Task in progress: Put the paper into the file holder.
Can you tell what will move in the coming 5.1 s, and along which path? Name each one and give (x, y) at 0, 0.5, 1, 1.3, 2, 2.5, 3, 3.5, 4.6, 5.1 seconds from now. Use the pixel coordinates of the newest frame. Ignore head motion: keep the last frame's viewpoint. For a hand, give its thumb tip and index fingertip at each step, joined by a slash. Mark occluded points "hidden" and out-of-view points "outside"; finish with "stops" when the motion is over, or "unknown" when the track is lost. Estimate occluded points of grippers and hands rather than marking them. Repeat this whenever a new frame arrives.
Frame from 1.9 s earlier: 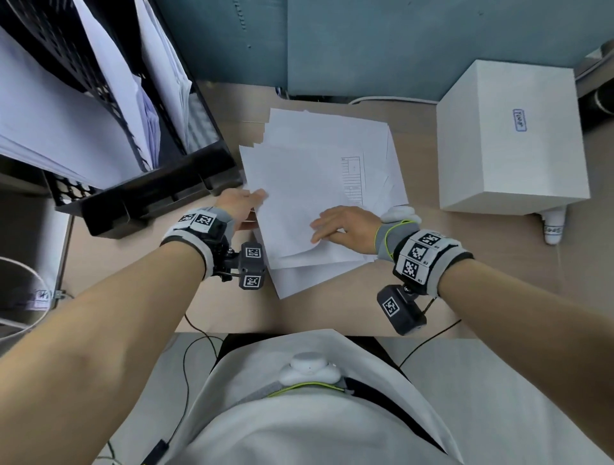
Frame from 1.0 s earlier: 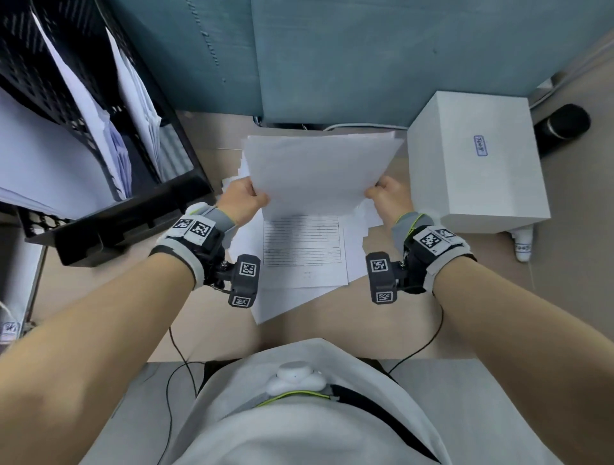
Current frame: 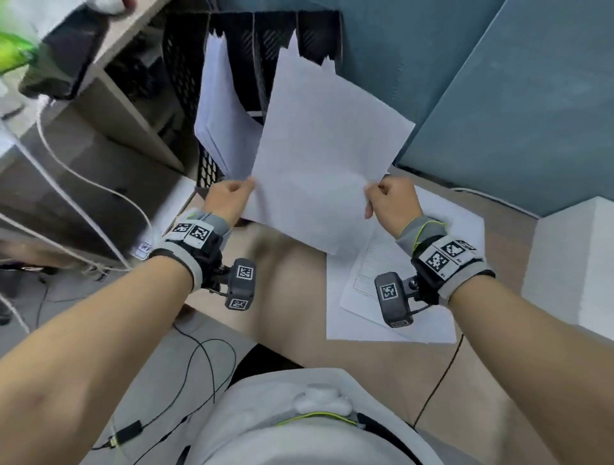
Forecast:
blank white paper sheets: (324, 153) (271, 70) (242, 135) (242, 135) hidden hidden hidden hidden hidden hidden
printed form sheet: (369, 283) (369, 283) (369, 283) (369, 283) (369, 283) (415, 258) (431, 248) (464, 218) (329, 58) (318, 101)
left hand: (255, 176)/(251, 195) (241, 136)/(229, 154) (220, 152)/(217, 168) (249, 180)/(248, 199) (373, 241)/(374, 234) (376, 237)/(365, 232) (385, 240)/(380, 244) (421, 234)/(427, 226) (315, 164)/(305, 130) (302, 167)/(298, 132)
right hand: (371, 188)/(372, 208) (292, 122)/(289, 139) (257, 175)/(254, 167) (299, 187)/(285, 188) (450, 287)/(439, 276) (445, 289)/(432, 284) (463, 271)/(457, 267) (426, 207)/(418, 224) (351, 90)/(343, 105) (305, 167)/(310, 155)

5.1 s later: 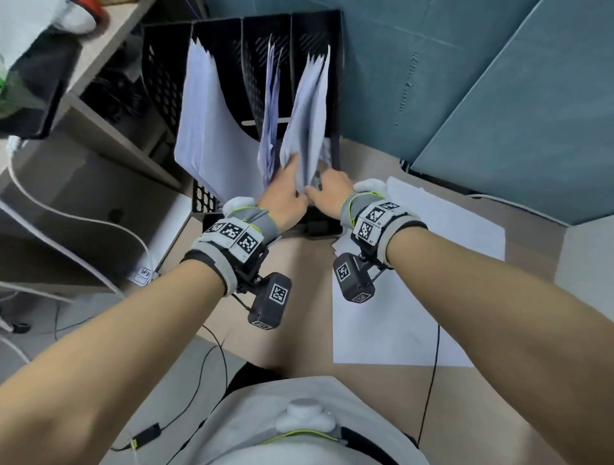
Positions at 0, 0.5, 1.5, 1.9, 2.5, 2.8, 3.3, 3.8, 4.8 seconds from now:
printed form sheet: hidden (408, 273) (408, 273) (408, 273) (425, 277) (449, 259) (451, 226) (427, 277) (406, 205)
left hand: (303, 192)/(297, 152) (362, 218)/(379, 209) (372, 241)/(371, 223) (373, 245)/(368, 222) (374, 261)/(379, 229) (393, 294)/(410, 252) (428, 260)/(428, 226) (404, 212)/(388, 229) (350, 215)/(350, 200)
right hand: (307, 188)/(312, 172) (413, 222)/(397, 207) (463, 305)/(451, 294) (467, 288)/(482, 271) (493, 269)/(488, 260) (521, 247)/(504, 234) (542, 251)/(531, 220) (540, 246)/(530, 264) (449, 228)/(439, 245)

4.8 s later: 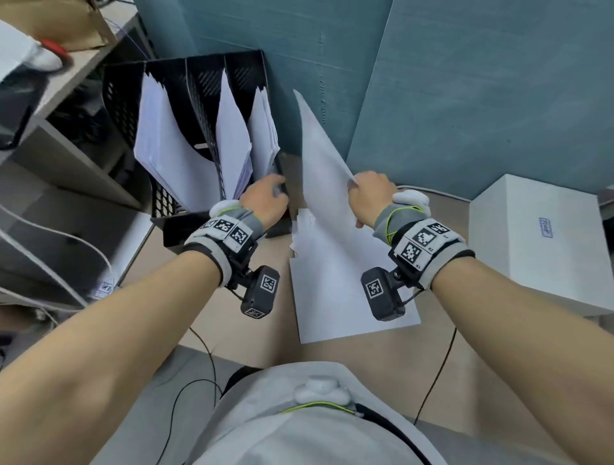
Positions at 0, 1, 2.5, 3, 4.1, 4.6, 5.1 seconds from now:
printed form sheet: (326, 177) (256, 104) hidden hidden hidden hidden hidden
blank white paper sheets: (341, 278) (341, 278) (341, 278) (358, 255) (366, 244) (362, 252) (376, 266)
left hand: (284, 191)/(285, 182) (243, 173)/(245, 147) (317, 254)/(320, 249) (331, 253)/(329, 256) (330, 210)/(320, 211) (312, 207)/(305, 217) (353, 255)/(362, 256)
right hand: (356, 186)/(354, 202) (267, 141)/(267, 150) (385, 278)/(378, 266) (368, 252)/(362, 239) (390, 253)/(384, 244) (406, 247)/(409, 243) (421, 275)/(415, 281)

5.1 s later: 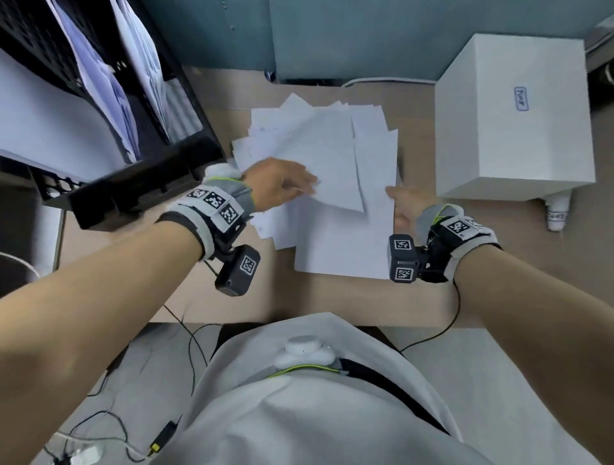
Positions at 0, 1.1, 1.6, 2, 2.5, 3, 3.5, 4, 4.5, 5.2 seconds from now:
blank white paper sheets: (336, 192) (315, 206) (312, 218) (324, 114) (338, 117) (283, 144) (124, 72) (17, 25) (19, 105) hidden
left hand: (301, 191)/(312, 189) (302, 227)/(314, 228) (280, 260)/(295, 265) (267, 171)/(250, 124) (284, 148)/(287, 140) (227, 156)/(235, 158) (68, 180)/(56, 184) (45, 140)/(59, 149) (108, 190)/(116, 208) (258, 183)/(264, 176)
right hand: (384, 192)/(379, 199) (368, 220)/(365, 221) (350, 208)/(352, 212) (370, 131)/(370, 149) (382, 153)/(379, 164) (338, 155)/(345, 170) (206, 124)/(208, 140) (75, 114)/(78, 110) (149, 176)/(134, 172) (354, 195)/(342, 187)

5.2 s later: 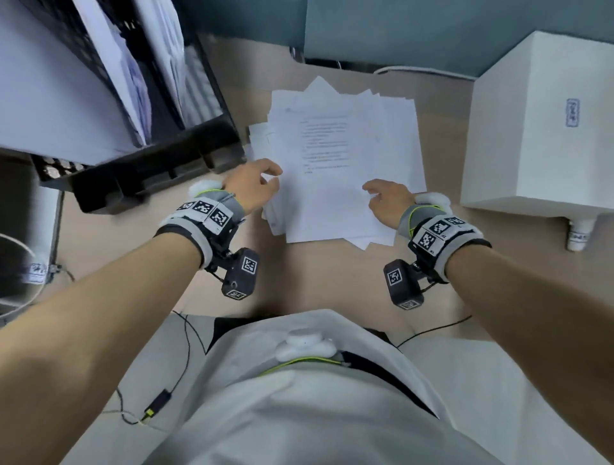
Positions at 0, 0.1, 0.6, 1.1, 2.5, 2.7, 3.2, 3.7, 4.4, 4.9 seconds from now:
sheet with printed paragraphs: (328, 171) (328, 171) (327, 164) (313, 203) (302, 176) (303, 185) (287, 207) (233, 195) (219, 179) (146, 130)
blank white paper sheet: hidden hidden (388, 155) (388, 155) (377, 120) (343, 75) (347, 168) (317, 161) stops
left hand: (275, 179)/(281, 170) (276, 183)/(279, 171) (293, 158)/(289, 159) (273, 211)/(269, 214) (268, 172)/(267, 178) (268, 179)/(265, 191) (251, 199)/(247, 209) (220, 189)/(201, 209) (161, 162)/(160, 137) (137, 137)/(101, 96)
right hand: (376, 197)/(363, 187) (379, 200)/(367, 188) (376, 216)/(360, 210) (380, 197)/(377, 186) (417, 119)/(425, 108) (358, 151)/(354, 147) (370, 213)/(371, 218) (287, 186)/(312, 201) (245, 164)/(262, 177) (232, 147)/(269, 159)

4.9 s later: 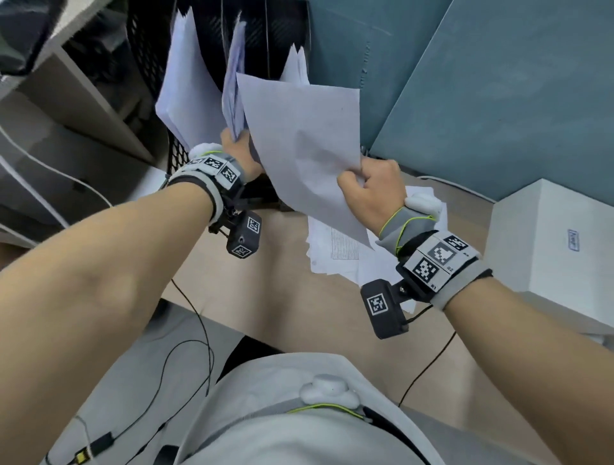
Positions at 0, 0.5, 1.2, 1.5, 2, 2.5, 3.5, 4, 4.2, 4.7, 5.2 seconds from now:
sheet with printed paragraphs: (309, 149) (280, 49) (273, 49) (267, 48) (240, 97) hidden hidden hidden hidden hidden hidden
blank white paper sheet: (387, 207) (387, 207) (387, 207) (387, 207) (387, 207) (387, 207) (398, 233) (400, 246) (403, 250) (425, 251) (378, 236)
left hand: (255, 164)/(243, 134) (252, 142)/(261, 120) (228, 145)/(242, 129) (228, 143)/(239, 123) (236, 162)/(246, 163) (328, 183)/(339, 181) (337, 249)/(349, 232) (338, 255)/(353, 244) (338, 261)/(347, 249) (348, 251)/(352, 237) (339, 228)/(334, 234)
right hand: (349, 174)/(369, 188) (288, 97)/(288, 119) (289, 99)/(290, 118) (276, 100)/(274, 114) (278, 155)/(269, 145) (374, 206)/(360, 195) (424, 257)/(437, 256) (428, 272)/(442, 278) (434, 278)/(436, 290) (464, 282)/(454, 282) (413, 273)/(405, 269)

